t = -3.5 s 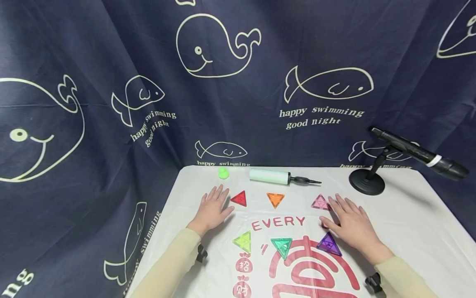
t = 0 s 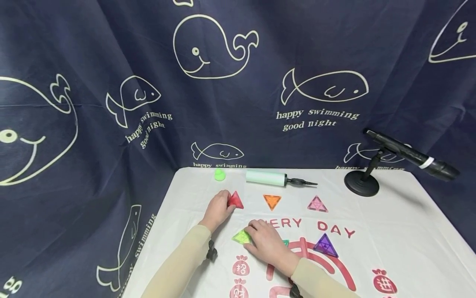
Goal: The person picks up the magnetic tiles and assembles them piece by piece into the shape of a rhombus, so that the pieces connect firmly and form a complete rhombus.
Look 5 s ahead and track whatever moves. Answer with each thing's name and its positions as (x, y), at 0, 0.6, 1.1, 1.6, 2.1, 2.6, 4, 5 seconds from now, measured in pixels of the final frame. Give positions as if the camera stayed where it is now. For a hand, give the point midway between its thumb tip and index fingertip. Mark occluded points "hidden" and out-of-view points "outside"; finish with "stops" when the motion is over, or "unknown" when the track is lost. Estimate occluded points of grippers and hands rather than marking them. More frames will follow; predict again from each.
lime green triangular magnetic tile: (242, 238) (243, 229) (244, 222) (245, 218) (245, 213) (244, 209) stops
right hand: (248, 238) (250, 230) (251, 226) (252, 220) (253, 215) (252, 210) stops

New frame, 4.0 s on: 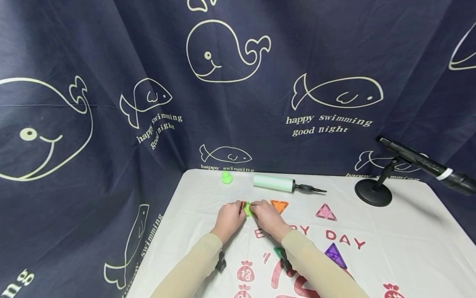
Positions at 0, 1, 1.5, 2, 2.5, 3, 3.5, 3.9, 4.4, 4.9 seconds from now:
right hand: (255, 213) (255, 213) (261, 209) (277, 204) (284, 205) (286, 205) stops

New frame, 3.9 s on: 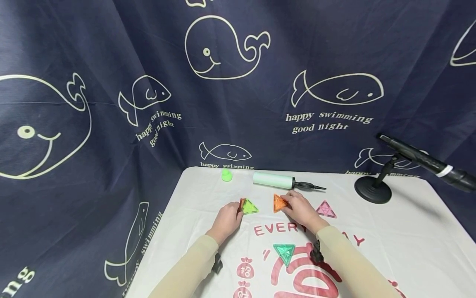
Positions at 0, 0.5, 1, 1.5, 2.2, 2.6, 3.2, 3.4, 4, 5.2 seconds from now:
orange triangular magnetic tile: (279, 203) (280, 203) (279, 202) (272, 201) (262, 202) (258, 203) (254, 201) (254, 200) (252, 203) (250, 203)
right hand: (286, 203) (287, 204) (288, 204) (281, 207) (268, 209) (264, 210) (261, 209) stops

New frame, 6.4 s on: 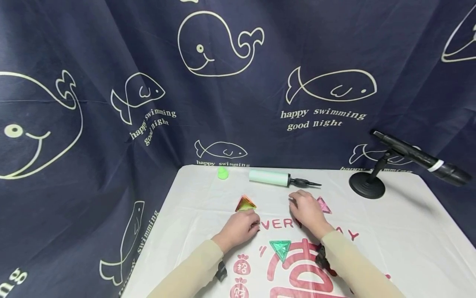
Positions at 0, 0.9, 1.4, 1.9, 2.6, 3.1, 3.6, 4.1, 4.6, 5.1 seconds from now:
teal triangular magnetic tile: (281, 248) (282, 248) (282, 248) (280, 241) (278, 225) (276, 217) (275, 211) (276, 207) stops
pink triangular magnetic tile: (324, 205) (319, 206) (319, 205) (318, 206) (311, 208) (303, 210) (294, 212) (287, 213) stops
left hand: (263, 226) (283, 249) (283, 249) (284, 241) (279, 226) (276, 217) (275, 215) (278, 212) stops
right hand: (295, 200) (324, 204) (323, 204) (322, 205) (314, 208) (306, 209) (297, 210) (290, 211) (287, 211) (286, 211)

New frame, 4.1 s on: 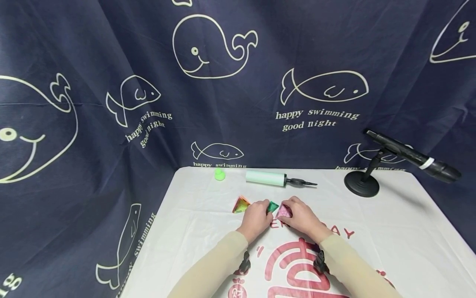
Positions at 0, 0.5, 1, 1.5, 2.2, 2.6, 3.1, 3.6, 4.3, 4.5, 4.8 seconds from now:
purple triangular magnetic tile: (322, 246) (322, 246) (322, 246) (322, 246) (322, 246) (322, 246) (322, 244) (322, 243) (321, 236) (319, 233) (317, 226)
right hand: (286, 211) (283, 210) (282, 210) (284, 210) (308, 222) (318, 236) (325, 244) (326, 243) (325, 237) (325, 233) (325, 226)

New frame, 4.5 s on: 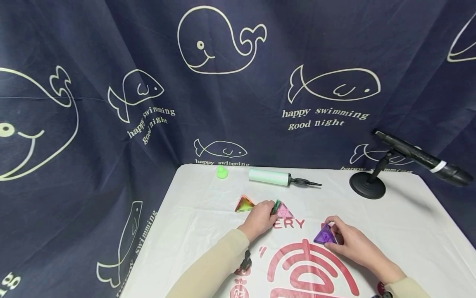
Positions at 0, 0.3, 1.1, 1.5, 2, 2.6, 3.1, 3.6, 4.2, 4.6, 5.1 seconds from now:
purple triangular magnetic tile: (325, 235) (323, 229) (311, 214) (305, 211) (299, 209) (293, 207) (289, 206) stops
right hand: (330, 236) (330, 228) (322, 223) (316, 220) (307, 217) (301, 215) (296, 213) stops

